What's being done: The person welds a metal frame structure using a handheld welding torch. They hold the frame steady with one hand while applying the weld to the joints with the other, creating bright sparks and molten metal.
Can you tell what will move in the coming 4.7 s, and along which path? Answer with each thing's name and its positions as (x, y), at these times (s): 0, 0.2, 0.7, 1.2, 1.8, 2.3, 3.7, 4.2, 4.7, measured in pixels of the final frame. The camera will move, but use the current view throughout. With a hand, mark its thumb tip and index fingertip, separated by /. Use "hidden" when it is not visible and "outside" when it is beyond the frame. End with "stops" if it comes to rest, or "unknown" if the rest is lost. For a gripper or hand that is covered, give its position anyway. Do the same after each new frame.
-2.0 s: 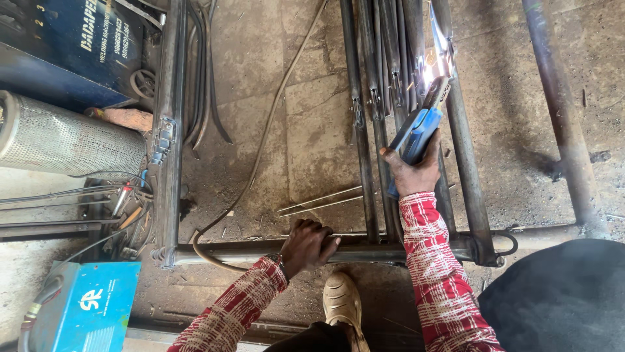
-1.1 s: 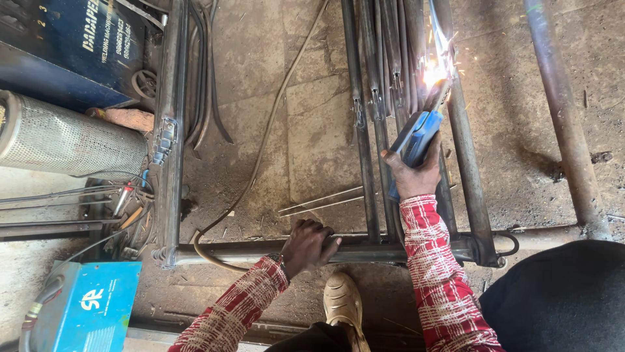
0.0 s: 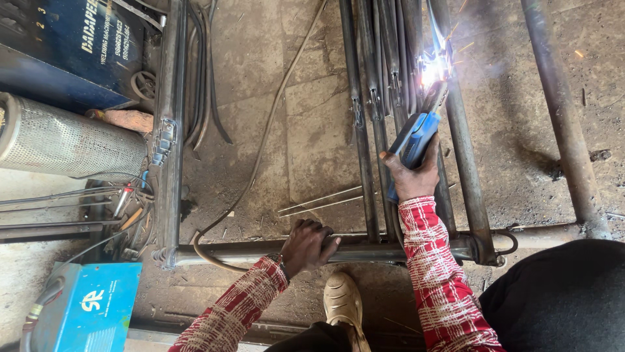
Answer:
blue welding electrode holder: (419, 136) (419, 136) (419, 138) (419, 138) (418, 140) (418, 140) (535, 129) (474, 116) (461, 115)
metal pipe frame: (376, 196) (376, 195) (375, 196) (376, 195) (376, 195) (375, 196) (386, 187) stops
left hand: (337, 242)/(330, 237) (338, 241)/(330, 235) (338, 242)/(330, 235) (339, 241)/(331, 236) (339, 241)/(331, 234) (338, 241)/(331, 233) (361, 248)/(352, 244) (386, 276)/(378, 252) (389, 276)/(380, 252)
right hand: (381, 156)/(438, 135) (380, 157)/(438, 134) (380, 157)/(438, 135) (380, 159)/(438, 136) (381, 160)/(438, 137) (380, 160)/(437, 137) (595, 104)/(517, 112) (469, 121)/(487, 102) (443, 127)/(477, 102)

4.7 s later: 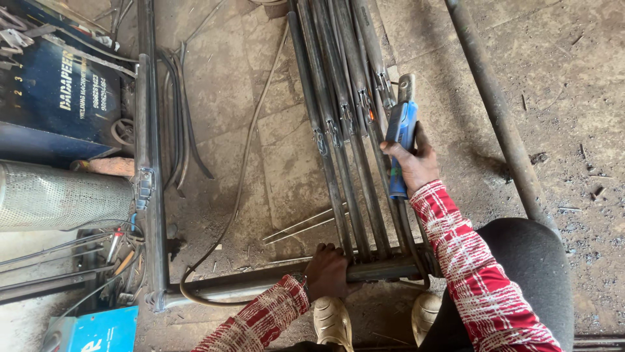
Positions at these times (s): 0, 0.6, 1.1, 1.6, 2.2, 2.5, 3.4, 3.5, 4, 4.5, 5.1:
blue welding electrode holder: (401, 134) (397, 135) (396, 134) (396, 136) (397, 139) (395, 140) (395, 140) (396, 140) (444, 180) (517, 268) (95, 108)
left hand: (361, 287)/(352, 264) (363, 288)/(349, 267) (359, 290)/(347, 266) (360, 290)/(344, 275) (358, 288)/(349, 269) (360, 290)/(353, 272) (359, 287)/(351, 274) (361, 287)/(353, 272) (363, 285)/(356, 262) (313, 223)/(304, 212) (318, 222)/(316, 223)
right hand: (385, 147)/(416, 121) (377, 151)/(415, 122) (376, 149)/(412, 121) (375, 153)/(414, 123) (381, 153)/(408, 127) (380, 154)/(410, 127) (381, 155)/(409, 126) (380, 157)/(411, 129) (465, 173)/(432, 176) (553, 299)/(469, 277) (404, 291)/(373, 273)

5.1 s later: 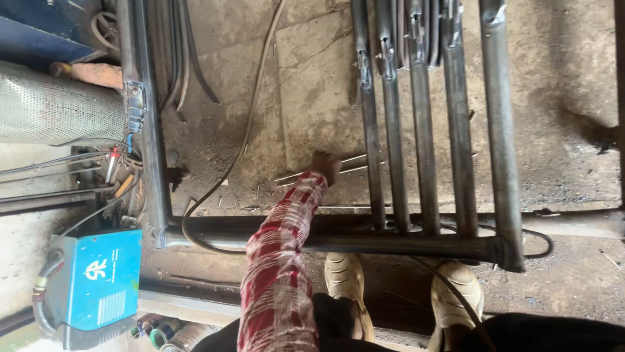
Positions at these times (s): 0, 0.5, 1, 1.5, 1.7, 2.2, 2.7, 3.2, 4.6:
blue welding electrode holder: (0, 0) (322, 130) outside outside outside outside outside (615, 257) outside
welding electrode rod: (320, 168) (309, 158) (222, 155) (370, 160) (464, 185) (556, 152) outside (570, 92) (589, 69)
metal pipe frame: (395, 166) (395, 166) (395, 166) (395, 166) (395, 166) (395, 166) (395, 166) (395, 166) (364, 142)
left hand: (335, 170)/(332, 171) (322, 159)/(321, 154) (248, 146)/(257, 127) (372, 167)/(384, 159) (473, 202)/(482, 191) (581, 116)/(590, 124) outside (589, 91)/(570, 79) (296, 242)/(287, 229)
right hand: (467, 294)/(416, 254) (464, 281)/(422, 233) outside outside outside outside (624, 302)/(611, 249) (601, 301)/(583, 253) (556, 297)/outside

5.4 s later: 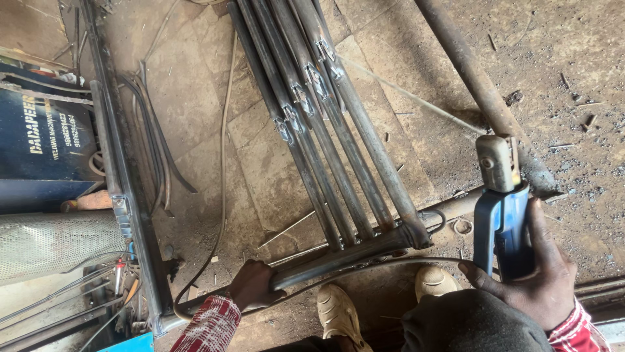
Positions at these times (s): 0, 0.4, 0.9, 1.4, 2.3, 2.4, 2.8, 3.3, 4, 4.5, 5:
blue welding electrode holder: (503, 213) (503, 210) (505, 205) (505, 204) (506, 200) (504, 204) (504, 204) (501, 203) (501, 202) (504, 203) (503, 207)
right hand: (473, 273)/(542, 200) (477, 274)/(543, 198) (482, 267)/(544, 195) (482, 266)/(546, 192) (477, 266)/(545, 191) (477, 268)/(544, 192) (474, 267)/(544, 194) (469, 263)/(541, 184) (471, 262)/(543, 183) (476, 266)/(545, 194) (476, 264)/(544, 193)

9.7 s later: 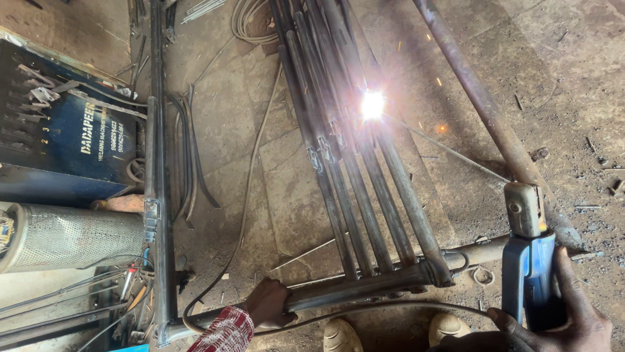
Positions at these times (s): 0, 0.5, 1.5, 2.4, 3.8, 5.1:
blue welding electrode holder: (528, 257) (530, 257) (531, 257) (532, 258) (591, 242) hidden
welding electrode rod: (443, 146) (444, 146) (445, 148) (447, 150) (541, 77) hidden
metal pipe frame: (351, 223) (350, 222) (350, 222) (349, 222) (351, 216) (362, 192)
left hand: (292, 318)/(281, 310) (294, 319)/(284, 308) (293, 320)/(283, 308) (293, 321)/(282, 308) (282, 314)/(277, 292) (321, 320)/(316, 297)
right hand: (499, 308)/(563, 249) (501, 309)/(564, 249) (505, 310)/(564, 249) (510, 311)/(566, 250) outside/(584, 236) outside/(433, 341)

